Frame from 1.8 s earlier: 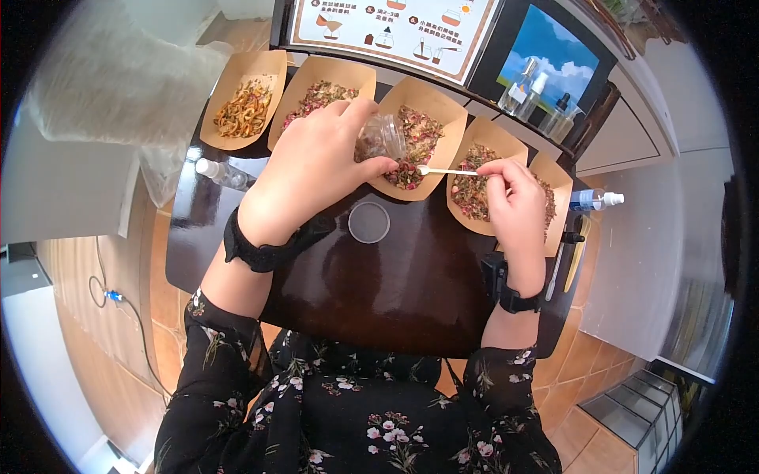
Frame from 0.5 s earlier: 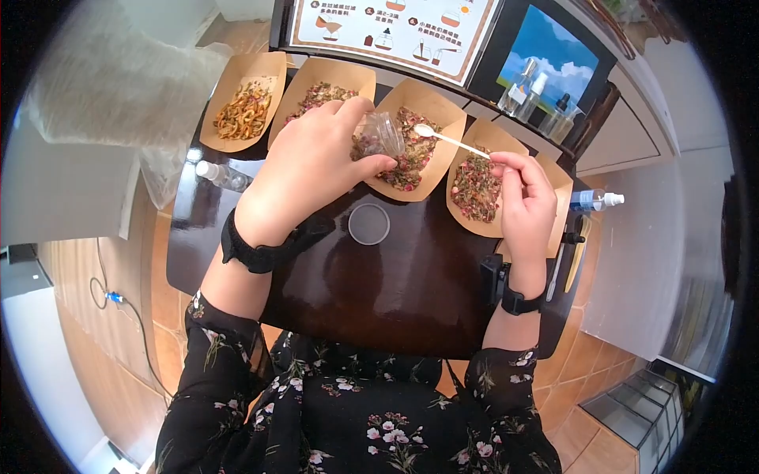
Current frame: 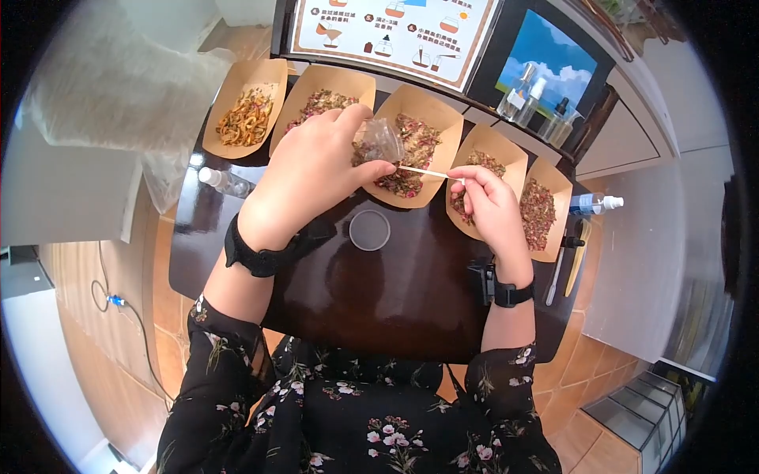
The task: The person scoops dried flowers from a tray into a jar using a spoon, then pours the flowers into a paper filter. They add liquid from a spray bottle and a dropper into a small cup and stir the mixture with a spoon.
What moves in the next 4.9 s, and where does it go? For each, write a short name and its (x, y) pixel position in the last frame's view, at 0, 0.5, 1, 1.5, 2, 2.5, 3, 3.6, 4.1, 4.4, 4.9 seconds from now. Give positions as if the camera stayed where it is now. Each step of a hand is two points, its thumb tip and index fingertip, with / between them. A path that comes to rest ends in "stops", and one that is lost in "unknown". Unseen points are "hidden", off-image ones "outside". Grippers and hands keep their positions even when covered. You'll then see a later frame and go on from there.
small clear jar: (377, 142) (377, 135) (379, 140) (374, 134) (372, 131) (377, 142) (366, 128) (368, 130) (370, 131) stops
white plastic spoon: (427, 173) (441, 157) (427, 153) (429, 174) (430, 167) (430, 156) (428, 163) (415, 171) (427, 163) (430, 176) (455, 160)
left hand: (382, 167)/(364, 113) (381, 159)/(361, 106) (383, 163)/(364, 111) (377, 157)/(356, 105) (375, 156)/(352, 105) (380, 164)/(363, 111) (374, 151)/(349, 101) unknown
right hand: (468, 182)/(450, 176) (481, 172)/(465, 163) (483, 179)/(467, 164) (473, 182)/(456, 178) (470, 179)/(454, 171) (485, 178)/(470, 164) (481, 178)/(473, 168) (462, 182)/(454, 174) (471, 176)/(462, 169) (465, 181)/(451, 178) (493, 171)/(480, 163)

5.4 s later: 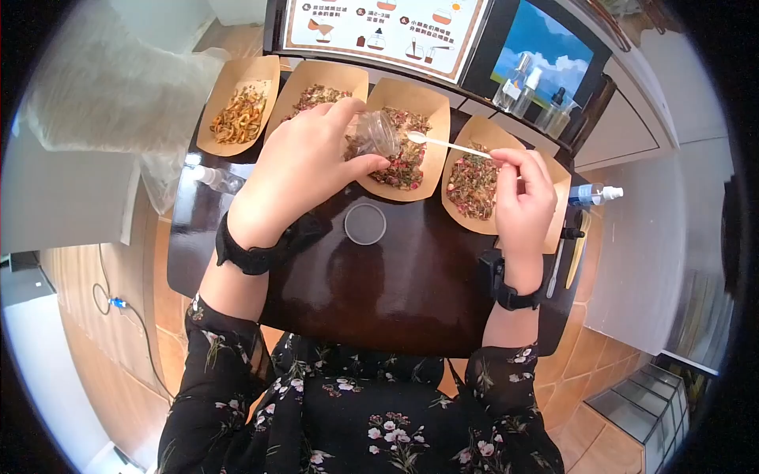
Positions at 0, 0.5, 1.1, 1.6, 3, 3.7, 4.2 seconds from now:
small clear jar: (372, 135) (371, 137) (369, 137) (365, 131) (366, 135) (365, 135) (333, 89)
white plastic spoon: (453, 146) (426, 170) (456, 143) (443, 139) (428, 146) (420, 167) (429, 152)
left hand: (377, 161)/(359, 106) (377, 161)/(358, 109) (372, 160)/(355, 109) (370, 157)/(350, 106) (371, 159)/(353, 107) (370, 160)/(350, 108) (349, 116)/(321, 61)
right hand: (501, 163)/(493, 155) (462, 172)/(451, 170) (494, 159)/(483, 149) (486, 162)/(480, 151) (478, 164)/(470, 155) (460, 172)/(450, 169) (476, 166)/(468, 160)

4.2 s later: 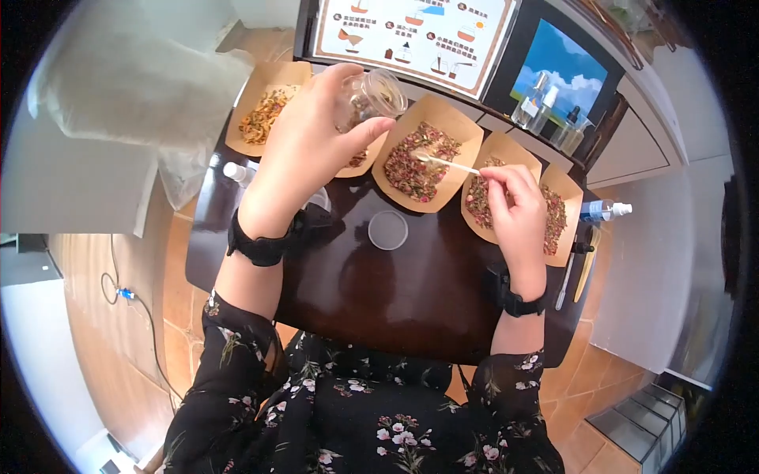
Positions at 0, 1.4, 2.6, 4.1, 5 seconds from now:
small clear jar: (369, 101) (300, 122) (295, 113) (296, 114) (298, 123)
white plastic spoon: (453, 165) (373, 147) (359, 118) (372, 148) (351, 112)
left hand: (384, 127)/(358, 73) (312, 129)/(289, 98) (306, 124)/(280, 93) (307, 125)/(284, 94) (317, 135)/(282, 100)
right hand: (496, 180)/(488, 174) (404, 144)/(396, 144) (409, 116)/(398, 111) (404, 145)/(395, 144) (402, 109)/(392, 105)

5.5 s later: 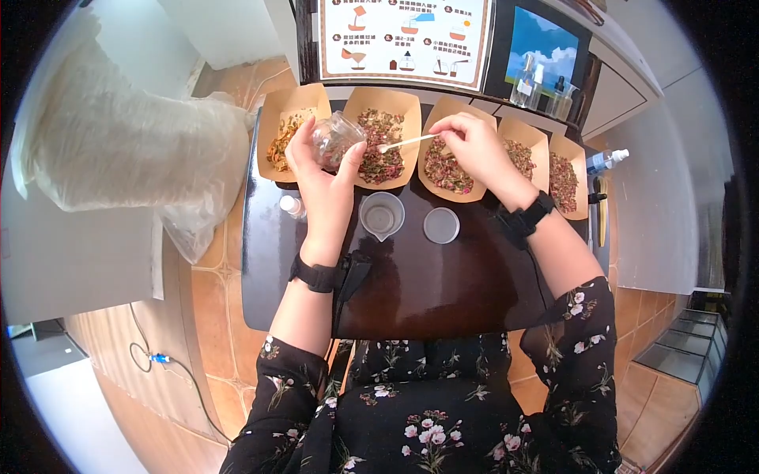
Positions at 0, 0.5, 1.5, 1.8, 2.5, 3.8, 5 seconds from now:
small clear jar: (336, 141) (340, 143) (350, 147) stops
white plastic spoon: (412, 140) (413, 140) (414, 153) (416, 151) (431, 124) (395, 138) (407, 131)
left hand: (363, 146)/(310, 120) (367, 148)/(317, 123) (376, 154)/(329, 125) (374, 155)/(330, 125) (375, 155)/(330, 125) (377, 163)/(334, 125) (374, 159)/(328, 123)
right hand: (445, 130)/(437, 129) (442, 136)/(431, 134) (447, 139)/(438, 142) (447, 143)/(436, 144) (467, 114)/(456, 113) (443, 129)/(430, 127) (452, 125)/(441, 121)

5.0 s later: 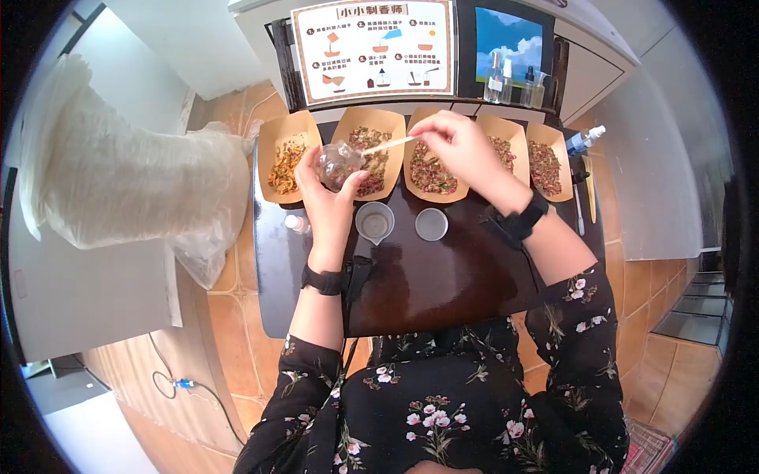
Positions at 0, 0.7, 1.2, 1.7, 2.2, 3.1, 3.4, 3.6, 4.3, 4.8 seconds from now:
small clear jar: (339, 166) (342, 162) (342, 160) (338, 160) (236, 172) (246, 173) stops
white plastic spoon: (388, 145) (465, 144) (511, 188) (511, 188) (511, 188) hidden hidden hidden hidden hidden
bamboo tongs: (591, 192) (591, 192) (591, 192) (589, 181) (629, 173) (306, 150) (307, 151) (308, 155) (284, 145) (312, 155)
left hand: (362, 173)/(318, 148) (362, 170)/(330, 147) (363, 171)/(328, 147) (357, 175)/(327, 144) (255, 190)/(206, 165) (259, 172)/(228, 169) (255, 173)/(227, 171) (257, 171)/(231, 169) (261, 172)/(241, 163) (248, 174)/(233, 173)
right hand: (425, 134)/(414, 132) (484, 180)/(482, 171) (547, 198)/(548, 195) (589, 191)/(595, 189) (622, 188)/(622, 186) (329, 136)/(320, 135) (325, 139)/(319, 137) (326, 141)/(321, 140) (305, 136)/(299, 133) (333, 138)/(322, 138)

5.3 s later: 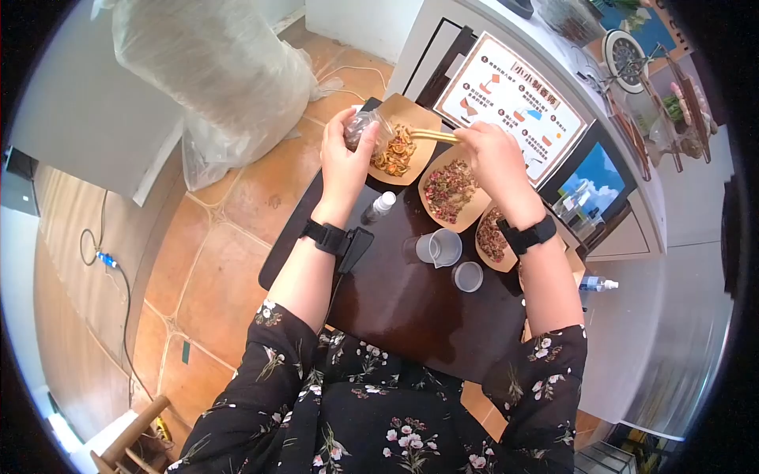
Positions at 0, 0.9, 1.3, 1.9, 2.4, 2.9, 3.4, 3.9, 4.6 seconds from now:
bamboo tongs: (438, 136) (431, 144) (425, 129) (423, 146) (420, 146) (426, 126) (423, 143) (436, 123) (408, 159)
right hand: (468, 148)/(458, 138) (460, 152)/(451, 146) (454, 145)/(446, 138) (444, 157)/(444, 156) (447, 150)/(442, 147) (458, 135)/(452, 130) (446, 152)/(443, 146) (460, 138)/(456, 131) (431, 169)/(431, 163)

